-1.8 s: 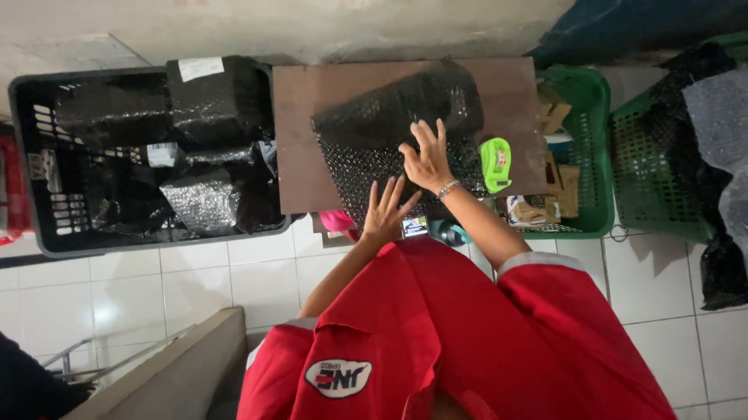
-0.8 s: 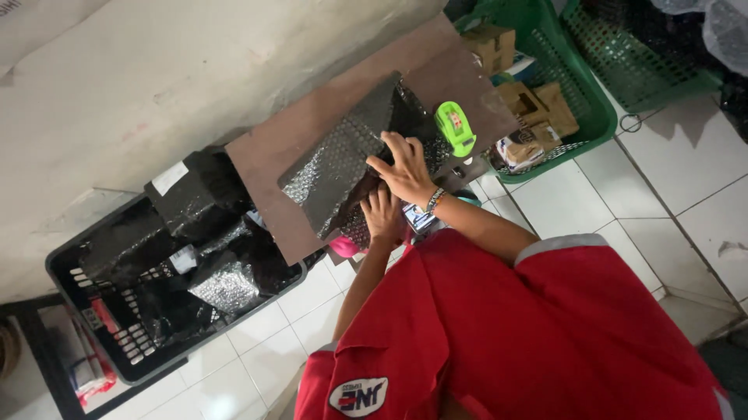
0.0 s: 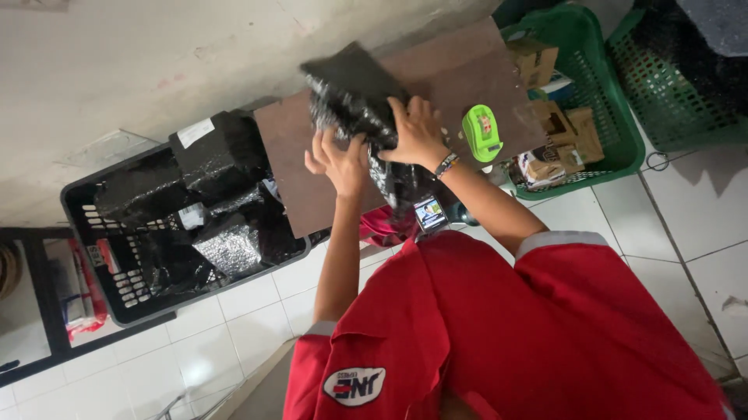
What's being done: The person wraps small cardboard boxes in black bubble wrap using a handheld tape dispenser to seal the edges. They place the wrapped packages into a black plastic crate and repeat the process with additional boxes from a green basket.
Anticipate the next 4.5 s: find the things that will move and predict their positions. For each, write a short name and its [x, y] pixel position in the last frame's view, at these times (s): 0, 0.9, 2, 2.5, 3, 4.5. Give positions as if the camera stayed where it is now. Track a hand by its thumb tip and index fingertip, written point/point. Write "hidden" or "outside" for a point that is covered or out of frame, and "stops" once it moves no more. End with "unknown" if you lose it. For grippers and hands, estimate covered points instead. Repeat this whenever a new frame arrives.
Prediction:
small box in black bubble wrap: [365, 114] [406, 119] [413, 118] [414, 116] [411, 116] [400, 111]
left hand: [364, 141]/[361, 135] [429, 148]/[406, 103] [428, 148]/[406, 105] [429, 148]/[407, 105] [430, 143]/[409, 109] [399, 167]/[388, 140]
right hand: [384, 155]/[393, 100] [499, 135]/[505, 130] [503, 147]/[507, 147] [504, 155]/[523, 135] [455, 149]/[472, 137] [436, 139]/[443, 98]

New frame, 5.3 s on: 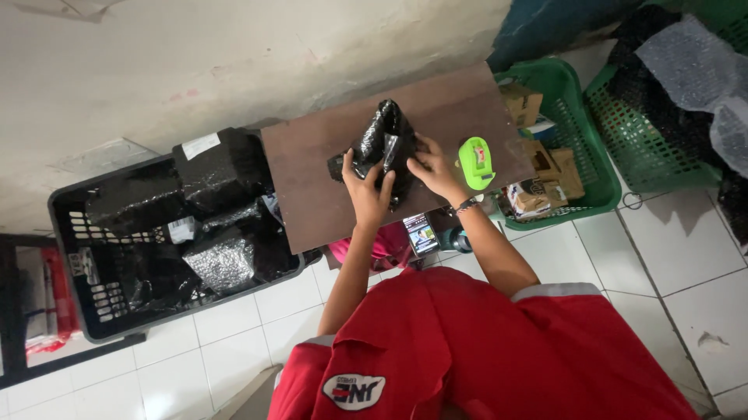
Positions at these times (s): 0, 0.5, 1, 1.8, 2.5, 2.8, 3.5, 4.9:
small box in black bubble wrap: [380, 152] [377, 155] [380, 159] [381, 164] [394, 158] [399, 155] [405, 150] [401, 149]
left hand: [393, 174]/[381, 159] [382, 159]/[343, 130] [374, 157]/[372, 134] [380, 150]/[368, 142] [403, 147]/[375, 133] [415, 150]/[382, 136] [428, 156]/[420, 127] [422, 166]/[427, 132]
right hand: [408, 165]/[408, 153] [394, 128]/[405, 80] [402, 166]/[394, 164] [396, 161]/[389, 157] [457, 178]/[454, 170] [499, 170]/[502, 165] [488, 159]/[488, 164] [494, 177]/[516, 155]

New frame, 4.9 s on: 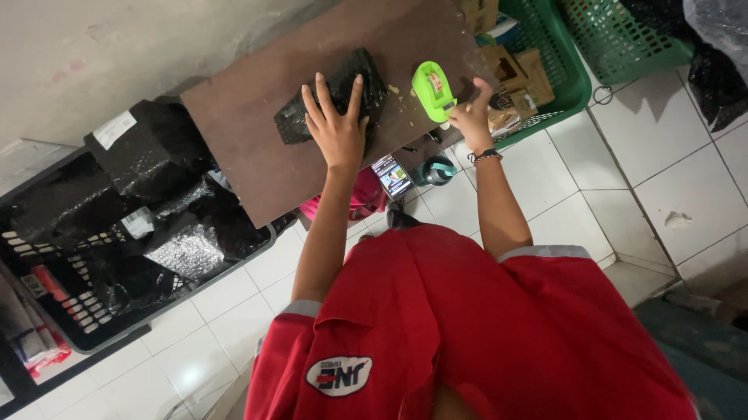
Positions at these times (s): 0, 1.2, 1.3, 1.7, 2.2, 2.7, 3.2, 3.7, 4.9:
small box in black bubble wrap: [335, 103] [333, 97] [332, 96] [341, 100] [339, 96] [349, 92] [361, 122] [359, 128] [359, 120]
left hand: [365, 118]/[359, 77] [359, 115]/[358, 76] [359, 115]/[357, 76] [357, 130]/[301, 86] [298, 96]/[287, 80] [347, 147]/[315, 101] [376, 173]/[318, 98] [369, 169]/[316, 114] [363, 172]/[312, 115]
right hand: [453, 112]/[475, 81] [366, 104]/[384, 90] [366, 104]/[385, 89] [374, 128]/[393, 92] [387, 84]/[381, 75] [388, 94]/[389, 86] [360, 116]/[366, 76] [415, 82]/[416, 57] [388, 129]/[375, 96]

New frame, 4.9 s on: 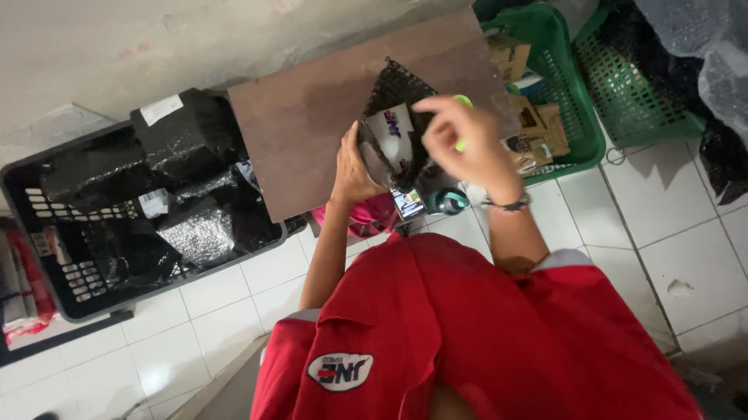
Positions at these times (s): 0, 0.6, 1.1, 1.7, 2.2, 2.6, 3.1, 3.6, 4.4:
small box in black bubble wrap: [395, 134] [400, 116] [398, 128] [398, 134] [397, 128] [392, 140] [404, 143] [415, 138] [419, 134]
left hand: [390, 182]/[354, 122] [402, 163]/[378, 125] [397, 150]/[384, 138] [394, 147]/[360, 98] [386, 142]/[400, 122] [393, 148]/[400, 132] [399, 153]/[398, 132] [411, 148]/[414, 138] [416, 144]/[419, 135]
right hand: [430, 142]/[425, 110] [415, 164]/[443, 97] [405, 147]/[419, 110] [408, 137]/[435, 90] [396, 86]/[394, 77] [406, 123]/[396, 117] [433, 150]/[417, 149] [468, 130]/[471, 130] [472, 133]/[471, 133]

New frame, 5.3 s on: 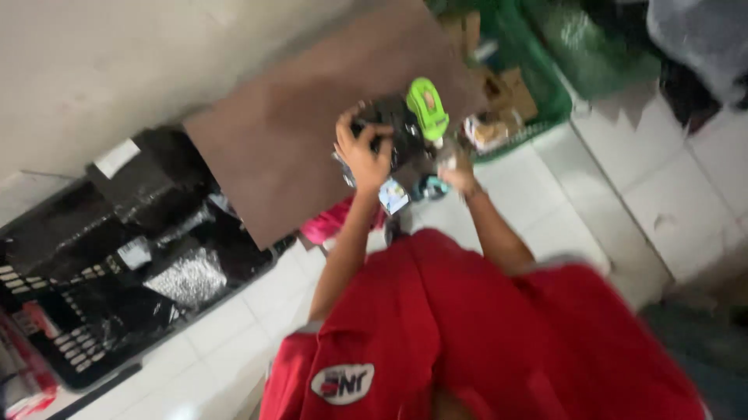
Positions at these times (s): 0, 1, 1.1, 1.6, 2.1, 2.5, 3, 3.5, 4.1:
small box in black bubble wrap: [383, 133] [377, 131] [372, 131] [332, 141] [290, 174] [284, 189] [241, 214] [145, 258] [138, 255]
left hand: [388, 142]/[388, 132] [385, 144]/[386, 133] [381, 141]/[379, 130] [321, 152]/[312, 142] [298, 199]/[265, 202] [276, 217]/[255, 221] [232, 242]/[210, 251] [127, 292]/[118, 296] [130, 277]/[112, 289]
right hand: [437, 148]/[445, 139] [411, 155]/[432, 132] [424, 164]/[429, 123] [396, 171]/[394, 126] [334, 194]/[325, 160] [322, 186]/[319, 161] [287, 211]/[282, 187] [198, 249]/[191, 222] [182, 252]/[177, 226]

